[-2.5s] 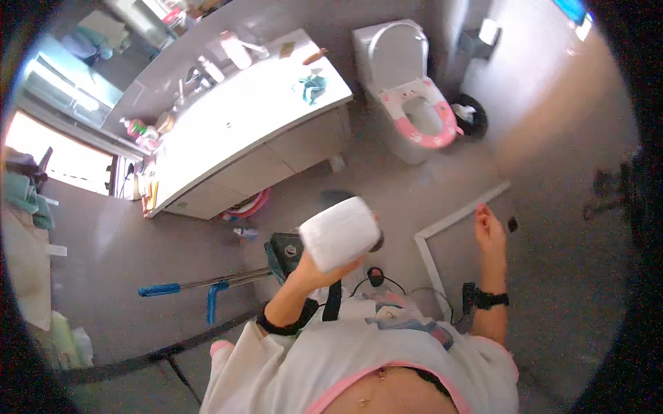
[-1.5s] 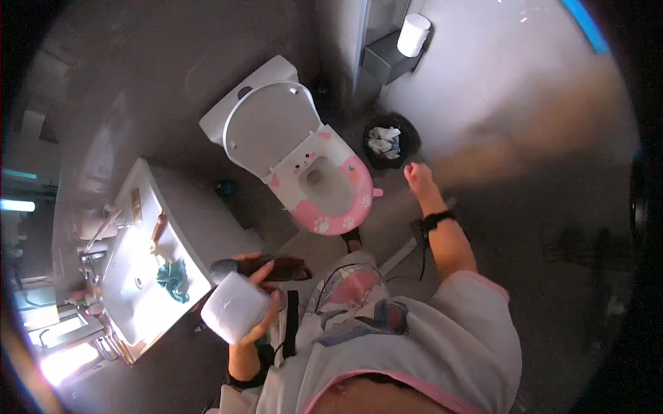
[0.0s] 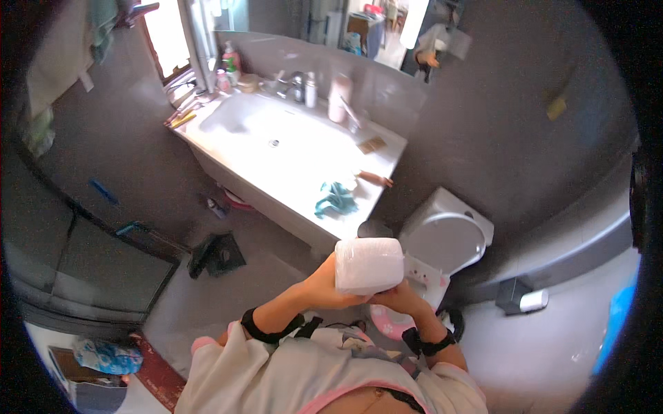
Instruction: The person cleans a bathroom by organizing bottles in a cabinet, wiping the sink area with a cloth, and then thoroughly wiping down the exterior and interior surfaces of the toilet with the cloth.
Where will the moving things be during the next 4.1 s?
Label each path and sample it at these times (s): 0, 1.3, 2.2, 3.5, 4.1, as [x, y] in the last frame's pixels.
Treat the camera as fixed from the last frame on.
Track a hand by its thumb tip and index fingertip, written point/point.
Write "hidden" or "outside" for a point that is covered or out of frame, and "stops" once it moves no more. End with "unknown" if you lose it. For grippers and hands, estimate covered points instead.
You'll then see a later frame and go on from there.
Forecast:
dark bottle with white foam-wrapped top: [368, 266] [173, 123] [202, 95] [224, 92] [202, 93]
tall dark brown pump bottle: hidden [199, 119] [215, 100] [233, 106] [214, 102]
right mirrored cabinet door: [409, 36] [391, 12] outside outside outside
left hand: [369, 293]/[382, 263] [193, 133]/[197, 111] [210, 110]/[215, 85] [227, 108]/[241, 91] [209, 105]/[216, 87]
right hand: [363, 302]/[363, 269] [344, 44]/[345, 49] [352, 129]/[341, 129] [440, 206]/[418, 170] [324, 46]/[324, 49]

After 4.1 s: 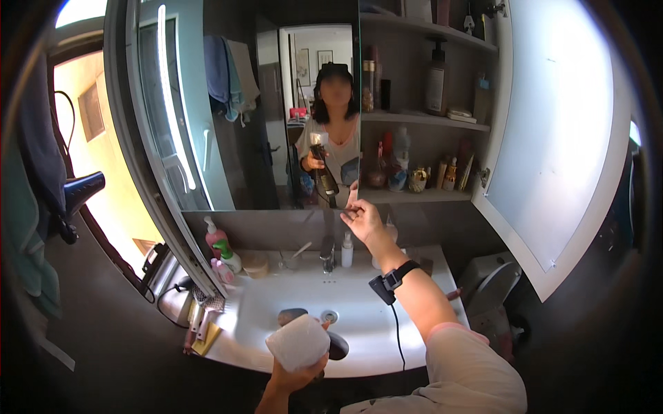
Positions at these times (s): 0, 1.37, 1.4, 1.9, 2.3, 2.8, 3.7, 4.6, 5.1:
dark bottle with white foam-wrapped top: [298, 339] [363, 286] [361, 284] [331, 290] [356, 303] [348, 286] [350, 291] [350, 290] [347, 281]
tall dark brown pump bottle: [336, 346] [370, 323] [369, 320] [327, 262] [333, 278] [369, 228] [254, 140] [246, 157] [309, 148]
left mirrored cabinet door: [259, 109] [234, 147] [229, 144] [204, 157] [196, 166] [232, 169] [211, 165] [216, 143] [249, 106]
left hand: [328, 351]/[318, 326] [377, 315]/[375, 291] [375, 312]/[372, 289] [352, 312]/[361, 280] [345, 313]/[365, 267] [342, 285]/[355, 251] [339, 296]/[351, 258] [345, 293]/[350, 259] [344, 284]/[350, 252]
right hand: [356, 200]/[354, 202] [346, 287]/[333, 280] [347, 286]/[333, 279] [346, 319]/[327, 275] [349, 320]/[329, 274] [360, 256]/[353, 242] [252, 166]/[253, 138] [250, 177]/[246, 151] [298, 174]/[297, 145]

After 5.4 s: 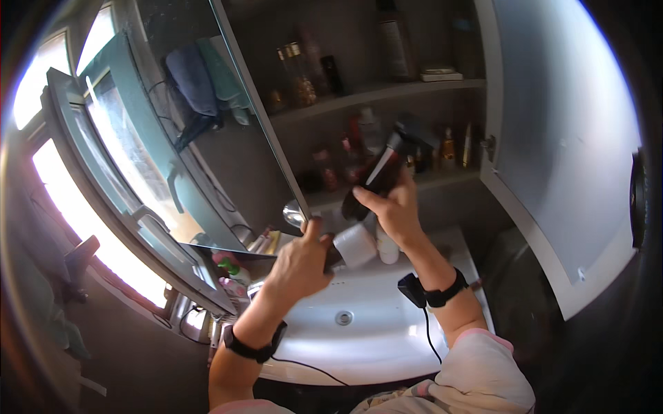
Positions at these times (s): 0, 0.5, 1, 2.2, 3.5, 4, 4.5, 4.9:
dark bottle with white foam-wrapped top: [331, 257] [338, 209] [325, 277] [270, 344] [281, 339] [265, 356] stops
tall dark brown pump bottle: [381, 174] [551, 304] [437, 60] [402, 51] [512, 344] [390, 268] [348, 216] [359, 212]
right mirrored cabinet door: [559, 150] [559, 150] [559, 150] [559, 150] [504, 176] [424, 102] [417, 94] [429, 87]
left mirrored cabinet door: [202, 129] [199, 128] [193, 161] stops
left hand: [325, 271]/[327, 245] [338, 230]/[328, 210] [335, 287]/[329, 260] [286, 350]/[277, 329] [302, 344]/[298, 319] [285, 357]/[276, 336] stops
right hand: [357, 194]/[367, 163] [532, 301]/[550, 279] [412, 46]/[433, 40] [378, 26]/[405, 18] [490, 355]/[509, 325] [368, 274]/[379, 248] [335, 216]/[342, 195] [345, 215]/[353, 195]

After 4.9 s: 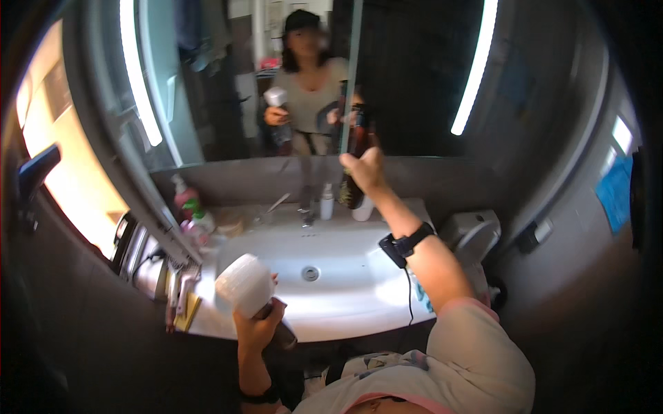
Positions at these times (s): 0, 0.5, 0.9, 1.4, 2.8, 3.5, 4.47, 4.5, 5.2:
dark bottle with white foam-wrapped top: [257, 303] [319, 306] [436, 321] [503, 346] [569, 327] [582, 333] [574, 336] [574, 336] [585, 343]
tall dark brown pump bottle: [357, 157] [429, 250] [515, 294] [555, 332] hidden hidden hidden hidden hidden
left hand: [280, 307]/[271, 283] [340, 307]/[337, 283] [450, 325]/[446, 305] [514, 349]/[506, 331] [571, 336]/[573, 332] [585, 338]/[582, 331] [577, 341]/[576, 335] [578, 341]/[577, 336] [587, 348]/[586, 343]
right hand: [345, 157]/[353, 142] [419, 255]/[430, 231] [516, 301]/[528, 282] [559, 335]/[569, 327] unknown

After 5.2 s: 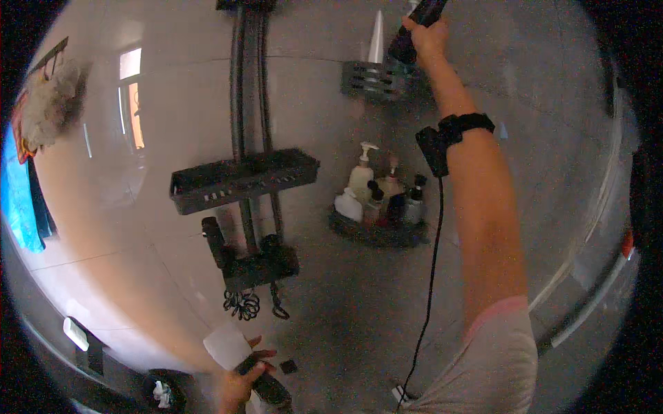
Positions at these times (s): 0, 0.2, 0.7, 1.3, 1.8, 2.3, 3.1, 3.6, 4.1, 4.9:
dark bottle with white foam-wrapped top: [247, 364] [241, 363] [230, 347] [224, 343] [229, 333] [261, 336] outside hidden hidden hidden
tall dark brown pump bottle: [417, 23] [410, 23] [396, 29] [388, 40] [386, 44] hidden hidden hidden hidden hidden
left hand: [262, 364]/[252, 342] [257, 361]/[248, 339] [245, 344]/[247, 331] [237, 341]/[244, 333] [241, 332]/[250, 327] [281, 334]/[267, 315] outside outside unknown
right hand: [403, 20]/[422, 19] [394, 21]/[421, 20] [379, 42]/[410, 31] [375, 57]/[400, 40] [389, 44]/[411, 25] [383, 202]/[366, 185] [413, 353]/[407, 343] outside unknown

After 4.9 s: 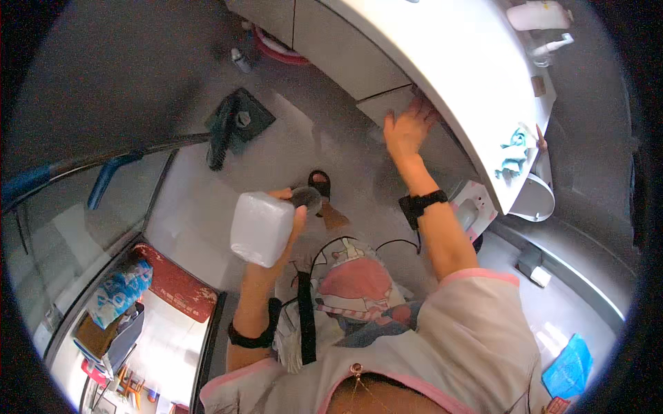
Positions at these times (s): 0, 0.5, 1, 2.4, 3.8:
dark bottle with white foam-wrapped top: [271, 220] [293, 199] [292, 201] [238, 139] [375, 76]
right beige vanity door: [404, 116] [402, 176] [405, 150] [422, 121] [422, 121]
middle beige vanity door: [342, 52] [342, 52] [342, 52] [350, 132] [367, 128]
left hand: [300, 212]/[286, 202] [316, 194]/[304, 182] [307, 200]/[299, 179] [258, 132]/[251, 123] [362, 84]/[356, 70]
right hand: [386, 115]/[412, 93] [386, 208]/[397, 192] [387, 154]/[402, 132] [336, 179]/[333, 166] [331, 170]/[324, 153]

